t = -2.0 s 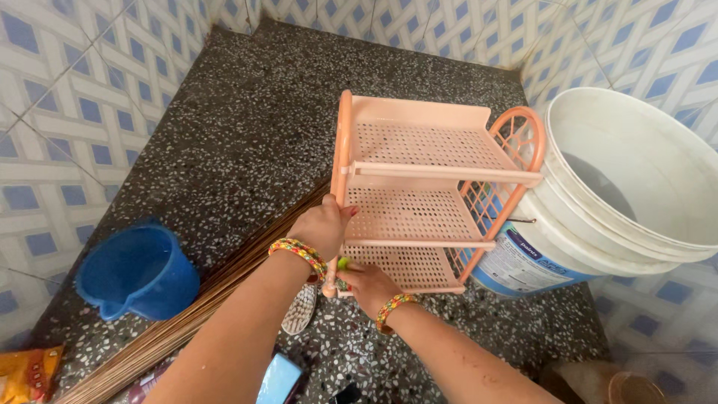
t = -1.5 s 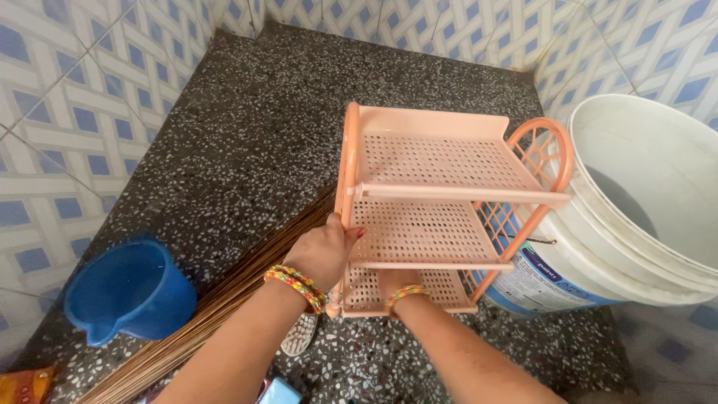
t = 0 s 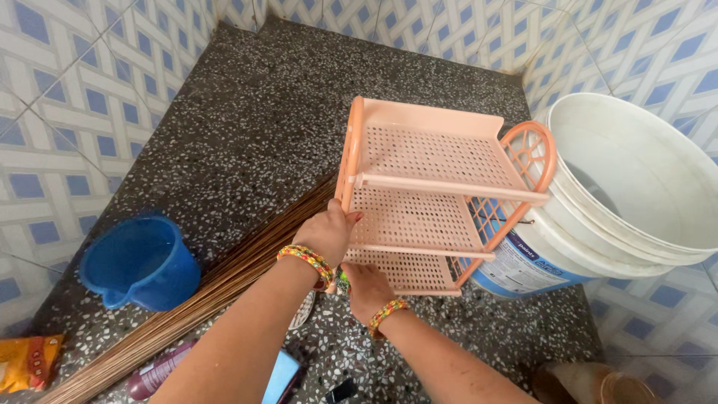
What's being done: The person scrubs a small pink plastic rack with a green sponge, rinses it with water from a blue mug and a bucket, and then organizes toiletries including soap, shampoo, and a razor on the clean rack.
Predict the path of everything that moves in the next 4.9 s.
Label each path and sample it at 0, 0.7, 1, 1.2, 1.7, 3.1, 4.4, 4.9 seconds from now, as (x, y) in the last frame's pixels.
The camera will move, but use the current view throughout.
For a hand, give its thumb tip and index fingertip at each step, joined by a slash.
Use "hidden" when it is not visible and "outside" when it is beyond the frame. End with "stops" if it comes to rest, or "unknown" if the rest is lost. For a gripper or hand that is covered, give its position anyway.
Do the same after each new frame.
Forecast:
pink plastic three-tier rack: (432, 196) (427, 200) (431, 207) (429, 214) (423, 233) stops
green scrub sponge: (343, 278) (361, 280) (396, 285) (431, 302) (422, 320) hidden (418, 342) (418, 342)
blue plastic mug: (140, 264) (140, 264) (140, 264) (140, 264) (140, 264) (182, 266) (506, 340) (585, 252)
left hand: (358, 216)/(334, 217) (358, 218)/(333, 219) (358, 232)/(334, 230) (353, 245)/(333, 240) (218, 239)/(223, 228) (170, 242)/(173, 236) (536, 306)/(538, 284) (492, 202)/(509, 178)
right hand: (358, 288)/(346, 266) (378, 303)/(368, 278) (414, 303)/(400, 279) (443, 318)/(434, 291) (432, 335)/(423, 306) (390, 359)/(385, 341) (579, 239)/(546, 231) (685, 238)/(649, 194)

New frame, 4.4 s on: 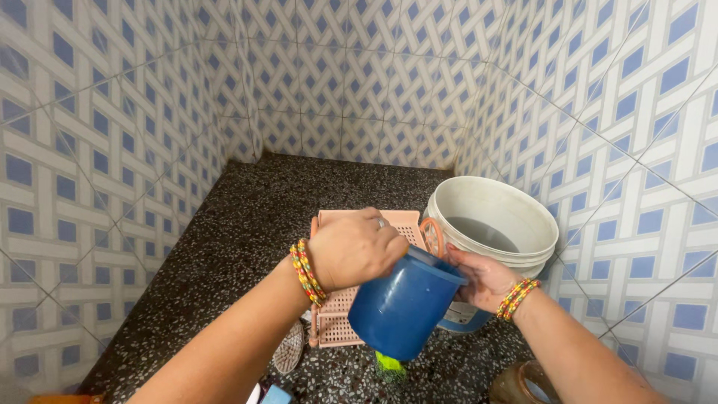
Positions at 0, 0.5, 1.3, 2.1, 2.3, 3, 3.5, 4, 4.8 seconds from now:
blue plastic mug: (404, 301) (444, 251) (448, 244) (457, 201) (478, 185) (468, 247) (485, 247) (496, 215) (435, 164)
left hand: (391, 262)/(387, 250) (392, 233)/(394, 218) (416, 284)/(403, 271) (401, 289)/(396, 264) (401, 289)/(395, 260) (401, 278)/(389, 254) (401, 275)/(391, 252) (385, 255)/(391, 241) (386, 246)/(389, 241)
right hand: (453, 250)/(439, 251) (482, 234)/(474, 218) (440, 247)/(459, 214) (429, 246)/(426, 205) (456, 214)/(461, 177) (484, 258)/(479, 248) (486, 245)/(489, 246) (509, 201)/(508, 185) (423, 197)/(413, 160)

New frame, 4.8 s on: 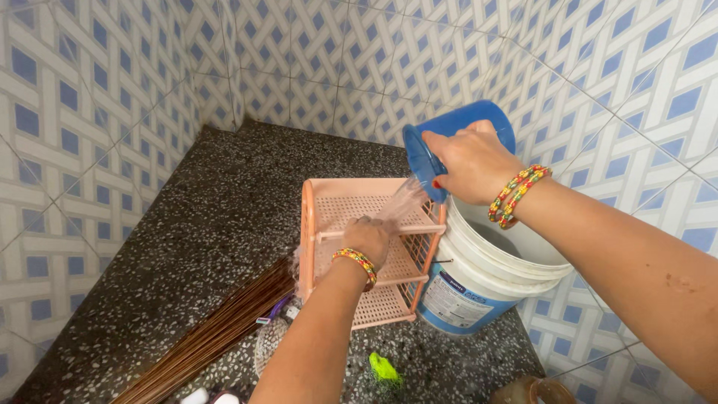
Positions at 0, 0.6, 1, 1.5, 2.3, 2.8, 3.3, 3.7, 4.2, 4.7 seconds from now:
blue plastic mug: (458, 146) (526, 225) (478, 244) (485, 238) (426, 204) (350, 152) (335, 98) (354, 101) (238, 194) (228, 257)
left hand: (383, 238)/(386, 231) (382, 281)/(379, 244) (377, 275)/(374, 234) (384, 277)/(372, 235) (406, 156)/(384, 168) (357, 108)/(351, 98) (387, 121)/(392, 105) (407, 132)/(407, 128) (207, 169)/(189, 164) (208, 239)/(186, 243)
right hand: (437, 185)/(427, 140) (514, 231)/(513, 202) (489, 263)/(491, 249) (494, 222)/(495, 229) (486, 174)/(486, 175) (387, 217)/(380, 222) (362, 235)/(360, 234) (361, 226)/(359, 225) (395, 245)/(398, 237) (438, 255)/(435, 255)

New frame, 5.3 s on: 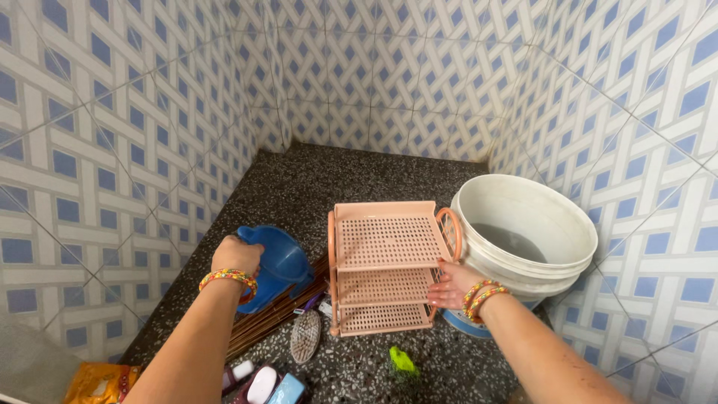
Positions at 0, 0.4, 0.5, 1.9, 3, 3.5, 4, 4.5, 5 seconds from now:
blue plastic mug: (273, 266) (271, 254) (267, 255) (169, 262) (179, 260) (198, 248) (223, 256) (219, 257) (218, 262)
maroon soap dish with soap bars: (271, 389) (271, 389) (271, 389) outside (283, 383) (325, 257) (410, 237) (400, 241) (399, 234)
left hand: (260, 247)/(251, 254) (255, 237)/(247, 246) (253, 236)/(245, 245) (206, 264)/(201, 268) (220, 253)/(212, 257) (240, 236)/(230, 240) (261, 239)/(249, 235) (254, 237)/(245, 237) (255, 242)/(244, 237)
right hand: (439, 260)/(440, 279) (423, 256)/(417, 260) (423, 254)/(418, 259) (298, 379)/(311, 370) (338, 360)/(338, 361) (399, 265)/(390, 259) (454, 252)/(450, 250) (451, 253)/(447, 256) (397, 308)/(396, 312)

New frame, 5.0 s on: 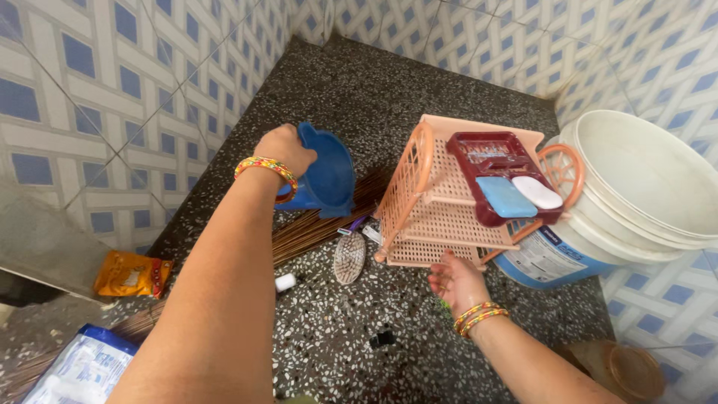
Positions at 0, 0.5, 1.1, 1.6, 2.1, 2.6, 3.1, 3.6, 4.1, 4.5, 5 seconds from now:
blue plastic mug: (321, 173) (285, 190) (273, 190) (248, 192) (244, 197) stops
white oval scrub brush: (349, 257) (349, 257) (359, 263) (364, 275) (369, 287) (365, 285) (381, 286) (411, 271) (462, 173) (438, 170) (462, 181)
maroon bottle with white cap: (280, 284) (280, 284) (280, 284) (280, 284) (280, 284) (280, 284) (242, 292) (323, 268) (388, 241) (394, 235) (395, 237)
left hand: (310, 156)/(295, 147) (280, 181)/(263, 173) (251, 203)/(245, 218) (234, 207)/(210, 198) (301, 251)/(297, 244) (289, 305)/(291, 290) (290, 308)/(292, 294) (340, 260)/(342, 244) (397, 220)/(388, 207) (412, 221)/(408, 207) (407, 205)/(399, 204)
right hand: (450, 256)/(445, 259) (363, 292)/(362, 278) (357, 299)/(358, 280) (370, 311)/(370, 273) (376, 289)/(368, 286) (376, 299)/(372, 281) (394, 298)/(395, 285) (416, 269)/(422, 250) (469, 174)/(479, 152) (444, 182)/(454, 164) (486, 176)/(480, 162)

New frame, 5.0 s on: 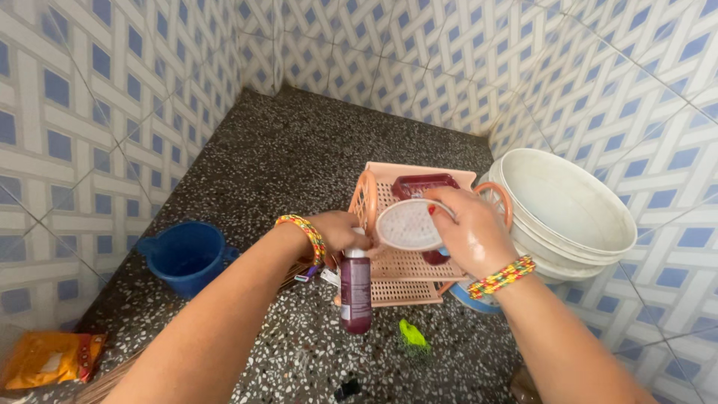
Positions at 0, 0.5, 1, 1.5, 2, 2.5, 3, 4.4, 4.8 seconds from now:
white oval scrub brush: (414, 224) (407, 319) (387, 325) (382, 321) (364, 302) (404, 281) (461, 248) (510, 207) hidden
maroon bottle with white cap: (356, 286) (346, 319) (360, 327) (348, 327) (314, 311) (355, 292) (441, 264) (531, 203) hidden
left hand: (367, 245)/(359, 244) (395, 302)/(399, 290) (387, 307)/(378, 302) (387, 300)/(389, 293) (365, 280)/(371, 276) (401, 261)/(402, 256) (443, 191)/(431, 196) (377, 191)/(376, 171) (385, 189)/(382, 178)
right hand: (436, 214)/(430, 201) (425, 298)/(411, 284) (407, 316)/(399, 293) (409, 318)/(408, 328) (442, 293)/(444, 307) (429, 319)/(403, 288) (470, 263)/(460, 232) (510, 235)/(518, 228) (504, 254)/(513, 244)

